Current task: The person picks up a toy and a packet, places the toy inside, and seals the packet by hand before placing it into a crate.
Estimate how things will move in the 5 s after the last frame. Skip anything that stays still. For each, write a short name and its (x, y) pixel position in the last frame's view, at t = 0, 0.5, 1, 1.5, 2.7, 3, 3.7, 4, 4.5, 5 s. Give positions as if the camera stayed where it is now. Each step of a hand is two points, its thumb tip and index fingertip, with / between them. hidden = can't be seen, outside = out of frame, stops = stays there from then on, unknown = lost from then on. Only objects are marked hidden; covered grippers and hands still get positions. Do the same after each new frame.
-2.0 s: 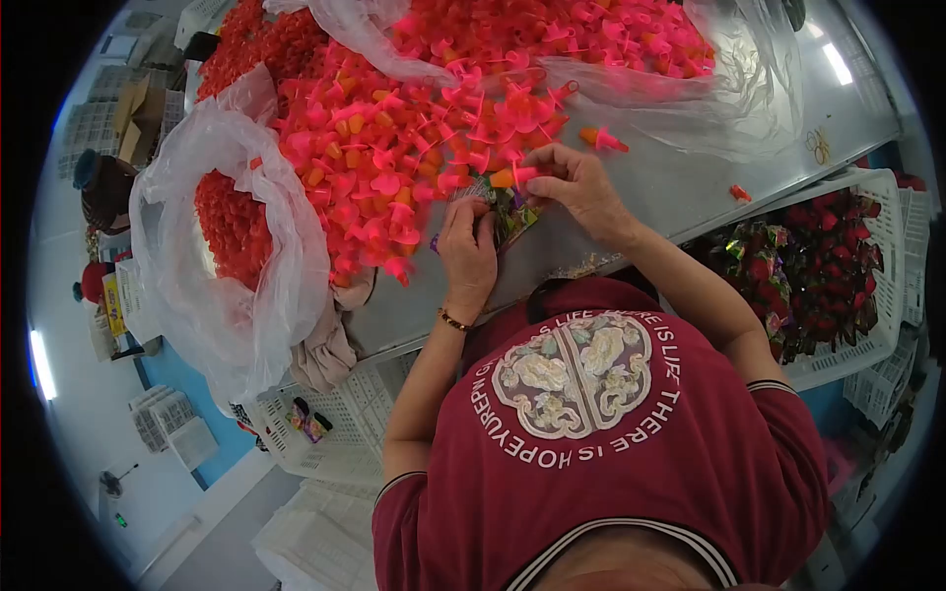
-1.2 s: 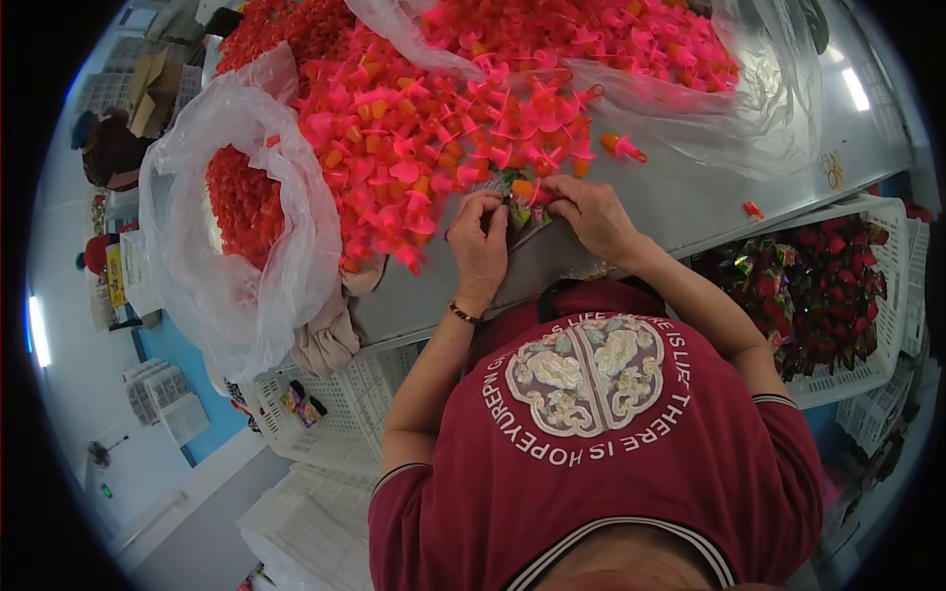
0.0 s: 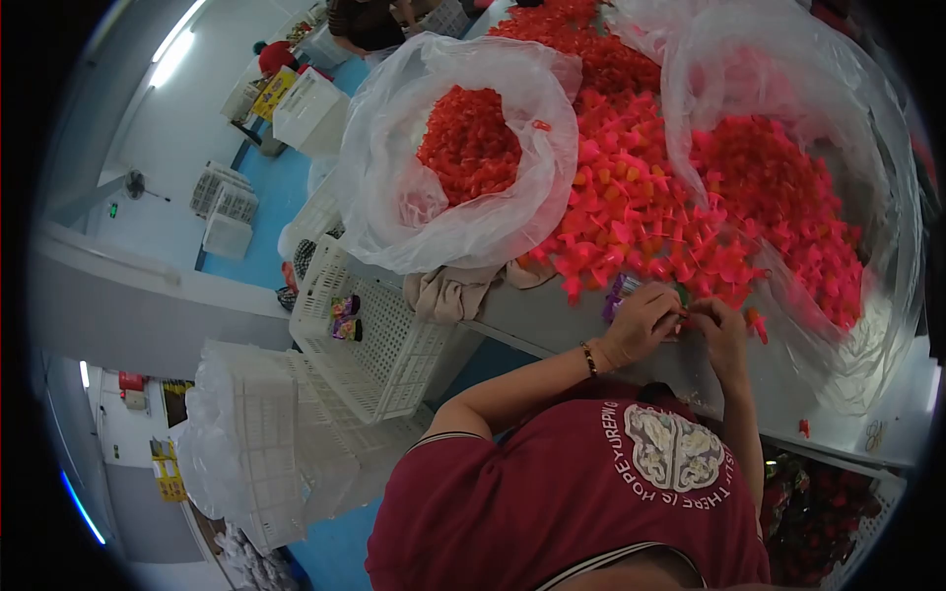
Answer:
purple and green foil packet: (677, 313) (679, 312) (681, 306) (689, 303) (687, 304) (685, 298) (691, 278) (691, 277) (684, 273) (688, 280)
left hand: (672, 316)/(672, 308) (673, 299)/(675, 294) (667, 284)/(667, 280) (677, 289)/(678, 284) (687, 274)/(689, 279) (681, 272)/(680, 274) (679, 260)/(681, 256) (676, 258)/(677, 256) (664, 244)/(668, 245) (671, 255)/(673, 252)
right hand: (698, 313)/(694, 304) (698, 300)/(705, 277) (719, 286)/(718, 275) (710, 289)/(719, 272) (705, 312)/(717, 274) (702, 317)/(707, 265) (697, 283)/(711, 253) (703, 276)/(720, 255) (707, 263)/(707, 257) (709, 266)/(709, 259)

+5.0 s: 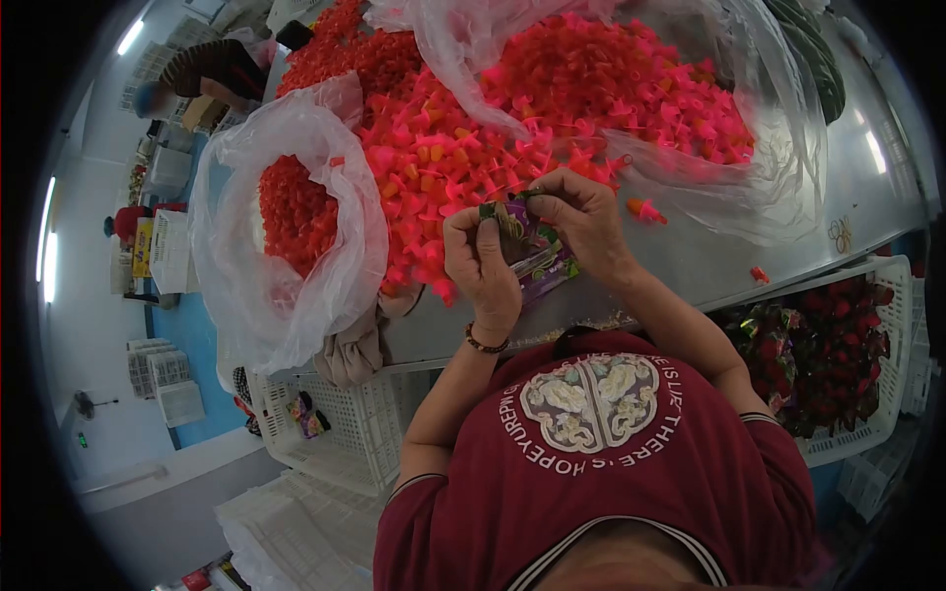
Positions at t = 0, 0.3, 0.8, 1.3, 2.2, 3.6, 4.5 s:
purple and green foil packet: (517, 230) (527, 226) (536, 234) (540, 251) (556, 236) (802, 342) hidden
left hand: (483, 219)/(486, 214) (507, 208)/(506, 195) (511, 215)/(508, 208) (521, 214)/(511, 211) (551, 234)/(539, 214) (557, 279)/(557, 263) (546, 257)/(544, 250)
right hand: (533, 202)/(530, 195) (543, 205)/(539, 196) (543, 199)/(544, 185) (544, 217)/(541, 210) (557, 217)/(552, 212) (799, 351)/(801, 350) (661, 209)/(664, 201)

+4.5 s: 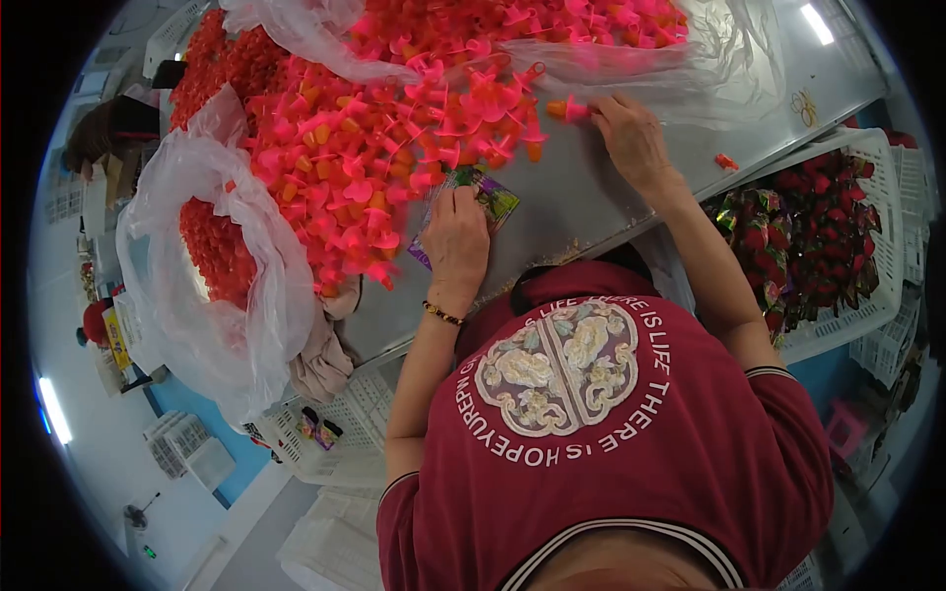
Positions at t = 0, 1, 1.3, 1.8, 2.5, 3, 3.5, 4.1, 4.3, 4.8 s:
pink and orange plastic toy: (569, 109) (484, 189) (494, 195) hidden hidden hidden hidden hidden hidden hidden
purple and green foil packet: (477, 207) (482, 216) (484, 211) (469, 200) (479, 231) (475, 205) (472, 200) (467, 184) (462, 182) (459, 182)
left hand: (475, 203)/(470, 196) (461, 209)/(456, 209) (466, 214)/(460, 211) (465, 203)/(459, 200) (455, 191)/(462, 189) (465, 184)/(460, 182) (474, 177)/(471, 168) (462, 176)/(459, 154) (450, 172)/(451, 152) (433, 171)/(427, 168)
right hand: (593, 113)/(595, 104) (512, 193)/(518, 189) (521, 187)/(520, 182) (491, 193)/(491, 188) (487, 183)/(468, 175) (496, 170)/(490, 162) (491, 181)/(482, 168) (482, 168)/(477, 150) (476, 155)/(472, 147) (470, 152)/(468, 142)

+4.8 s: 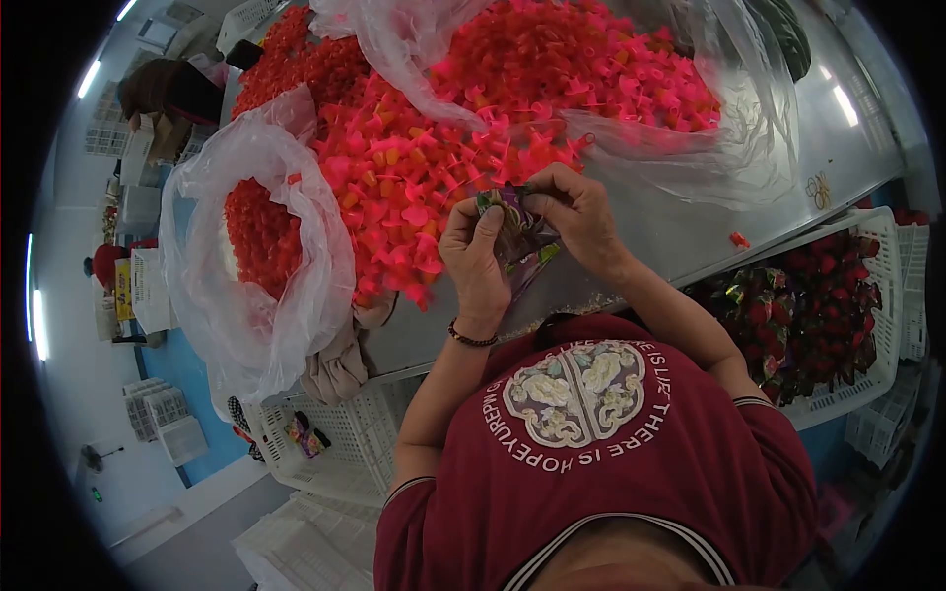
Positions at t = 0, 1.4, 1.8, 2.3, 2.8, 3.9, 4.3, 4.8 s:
purple and green foil packet: (514, 223) (557, 120) (546, 166) (544, 165) (550, 169) (559, 191) (782, 220) (783, 273)
left hand: (495, 210)/(490, 205) (460, 218)/(459, 204) (541, 211)/(549, 198) (535, 211)/(538, 199) (530, 210)/(522, 191) (528, 219)/(525, 201) (513, 231)/(521, 224) (518, 264)/(519, 251)
right hand: (527, 200)/(527, 192) (572, 114)/(572, 100) (568, 123)/(559, 116) (573, 126)/(564, 121) (574, 140)/(569, 126) (583, 182)/(582, 165) (807, 231)/(801, 229) (789, 279)/(783, 274)

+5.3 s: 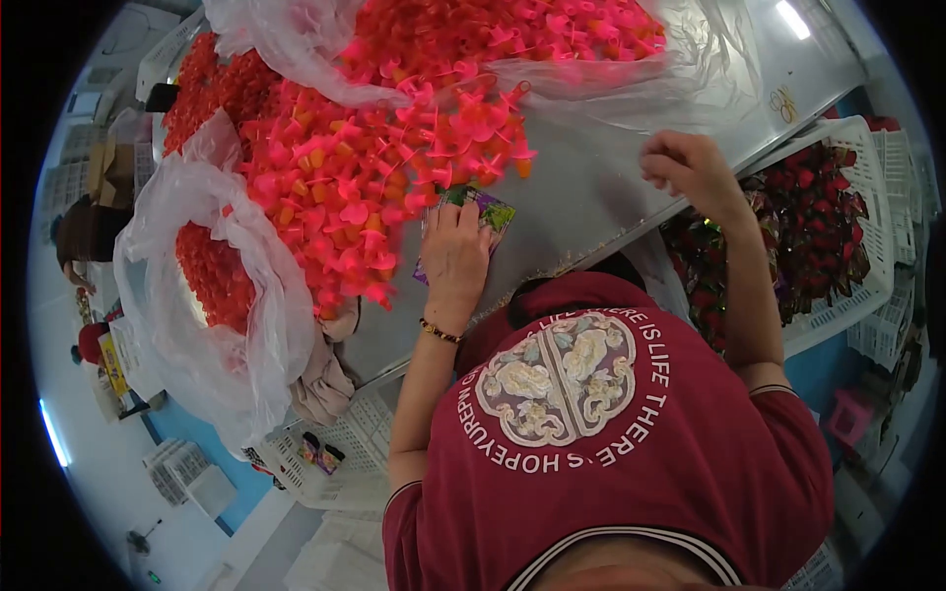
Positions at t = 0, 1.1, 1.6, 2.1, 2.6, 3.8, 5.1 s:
purple and green foil packet: (473, 222) (474, 234) (474, 232) (475, 232) (472, 232) (463, 214) (453, 190)
left hand: (484, 228)/(473, 212) (456, 229)/(453, 227) (455, 232)/(451, 228) (452, 233)/(446, 228) (458, 232)/(454, 228) (440, 198)/(437, 194) (403, 178)/(414, 176)
right hand: (651, 162)/(651, 166) (510, 211)/(512, 202) (506, 209)/(506, 199) (509, 207)/(507, 199) (492, 207)/(501, 201) (473, 195)/(471, 186) (457, 160)/(455, 151)

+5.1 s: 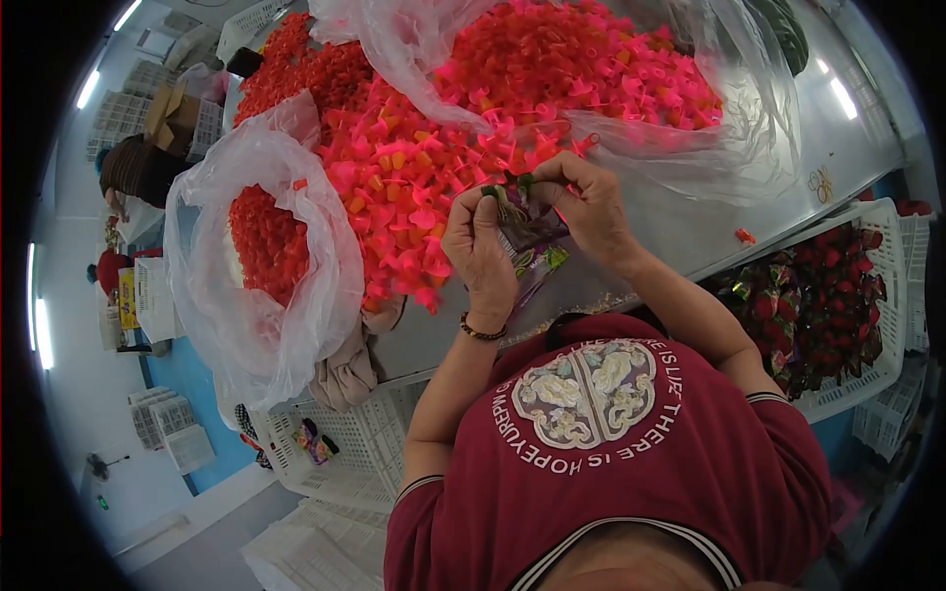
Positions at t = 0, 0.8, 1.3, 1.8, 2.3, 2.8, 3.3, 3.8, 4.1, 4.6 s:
purple and green foil packet: (525, 216) (518, 223) (563, 168) (521, 201) (515, 206) (519, 209) (526, 204) (532, 229) (741, 227) (548, 217)
left hand: (487, 195)/(495, 196) (474, 205)/(485, 197) (421, 220)/(432, 199) (543, 219)/(530, 179) (530, 224)/(516, 177) (525, 227)/(509, 179) (528, 223)/(531, 203) (528, 228)/(528, 203) (490, 218)/(495, 196) (551, 245)/(534, 206)
right hand: (534, 190)/(534, 182) (524, 199)/(521, 190) (576, 132)/(583, 130) (551, 191)/(550, 173) (537, 209)/(534, 172) (556, 198)/(554, 180) (545, 184)/(539, 159) (550, 197)/(542, 189) (649, 175)/(651, 176) (572, 198)/(566, 192)

